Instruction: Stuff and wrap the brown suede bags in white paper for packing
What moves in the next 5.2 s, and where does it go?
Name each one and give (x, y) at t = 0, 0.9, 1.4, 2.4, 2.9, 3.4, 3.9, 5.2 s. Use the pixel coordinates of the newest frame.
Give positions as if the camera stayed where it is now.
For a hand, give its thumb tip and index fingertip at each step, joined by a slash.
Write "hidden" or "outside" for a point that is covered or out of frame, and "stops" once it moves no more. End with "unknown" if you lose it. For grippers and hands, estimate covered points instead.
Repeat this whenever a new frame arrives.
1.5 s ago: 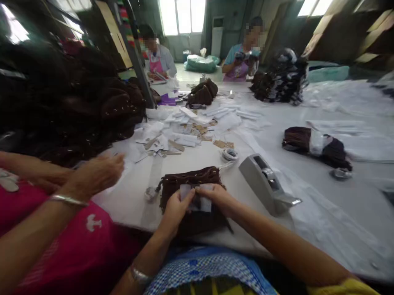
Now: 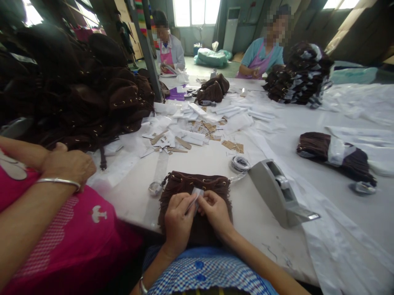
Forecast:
left hand: (193, 201)/(197, 196) (198, 203)/(194, 201) (198, 203)/(192, 200) (197, 204)/(194, 202) (193, 203)/(194, 204) (193, 203)/(195, 204) (195, 204)/(194, 203) (195, 209)/(193, 200)
right hand: (196, 195)/(200, 202) (200, 201)/(194, 204) (309, 201)/(297, 205) (245, 218)/(238, 219) (196, 197)/(200, 178) (201, 203)/(199, 177) (212, 193)/(202, 183) (280, 223)/(275, 221)

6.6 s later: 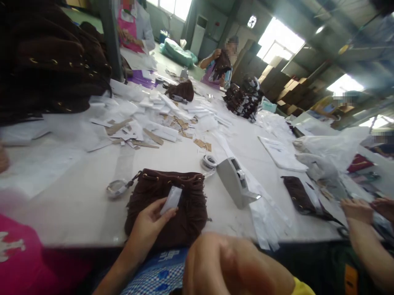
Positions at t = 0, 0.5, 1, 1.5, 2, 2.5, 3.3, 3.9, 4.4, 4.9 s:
small white paper wrapper: (172, 201) (171, 201) (171, 200) (173, 201) (172, 203) (173, 198) (179, 176) stops
left hand: (176, 209)/(173, 199) (176, 210)/(172, 198) (177, 210)/(174, 200) (176, 212)/(175, 200) (177, 215)/(174, 201) (179, 211)/(174, 198) (139, 208)/(140, 193) (188, 223)/(193, 205) (180, 225)/(183, 204) (177, 201)/(184, 186)

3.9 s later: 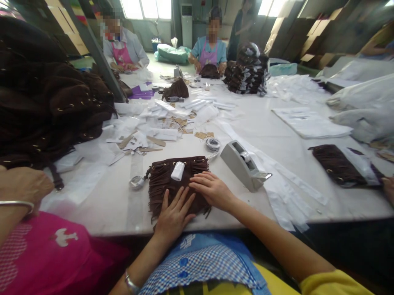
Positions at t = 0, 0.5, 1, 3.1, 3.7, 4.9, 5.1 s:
folded white padding sheet: (164, 106) (164, 106) (164, 106) (164, 106) (164, 106) (163, 103) (164, 87)
left hand: (194, 210)/(195, 193) (188, 213)/(186, 194) (177, 192)/(181, 178) (174, 193)/(179, 190) (180, 188)/(185, 190) unknown
right hand: (197, 191)/(189, 188) (199, 189)/(194, 183) (195, 199)/(187, 191) (196, 199)/(187, 190) (200, 172)/(196, 168) (166, 106)/(169, 105) (171, 93)/(173, 94)

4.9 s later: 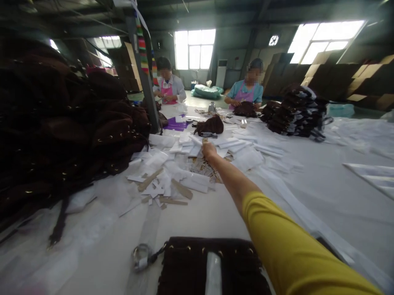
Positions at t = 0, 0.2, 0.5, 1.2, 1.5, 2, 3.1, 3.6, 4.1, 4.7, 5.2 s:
brown fringed suede bag: (211, 272) (211, 272) (211, 272) outside outside outside stops
folded white padding sheet: (197, 141) (204, 129) hidden hidden hidden hidden hidden hidden hidden hidden hidden
right hand: (200, 144)/(203, 143) (211, 135)/(211, 135) (304, 257)/(262, 221) outside outside outside outside outside outside outside/(233, 249) (208, 231)/(201, 217)

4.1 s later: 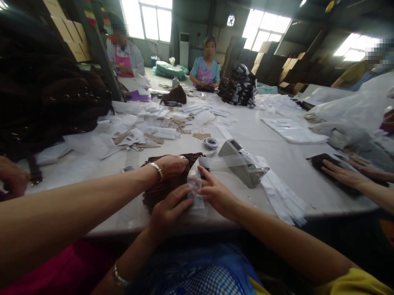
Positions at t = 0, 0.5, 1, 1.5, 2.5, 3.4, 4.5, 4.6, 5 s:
long white paper strip: (196, 184) (192, 177) (186, 186) (186, 185) (178, 183) (177, 184) (178, 184) (178, 183) (178, 179)
coiled strap wrapped in white: (211, 144) (211, 144) (211, 144) hidden hidden hidden (216, 175) (216, 174) (206, 157)
left hand: (185, 203)/(195, 199) (189, 210)/(192, 200) (181, 205)/(189, 200) (180, 203)/(192, 195) (168, 210)/(180, 196) (169, 212)/(181, 200) (168, 210)/(183, 197) (167, 211)/(183, 196) (169, 150)/(170, 148)
right hand: (198, 192)/(198, 166) (186, 147)/(184, 131) (176, 153)/(171, 148) (177, 157)/(175, 158) (192, 145)/(192, 155) unknown

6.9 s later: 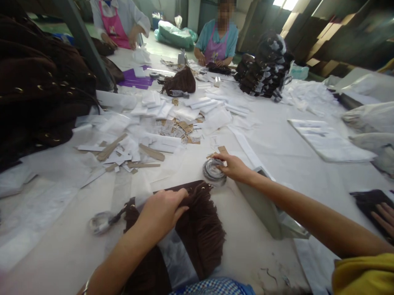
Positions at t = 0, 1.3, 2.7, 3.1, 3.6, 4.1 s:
brown fringed suede bag: (175, 238) (178, 226) (180, 232) stops
long white paper strip: (174, 254) (173, 233) (159, 237) (165, 212) (173, 204) (180, 201)
left hand: (184, 206)/(185, 200) (187, 198)/(188, 191) (189, 293)/(199, 271) outside/(200, 273) outside/(201, 279) (185, 294)/(197, 274)
right hand: (218, 165)/(211, 157) (167, 183)/(173, 204) (208, 251)/(196, 244) (174, 180)/(154, 175) (187, 155)/(179, 151) (188, 161)/(179, 161)

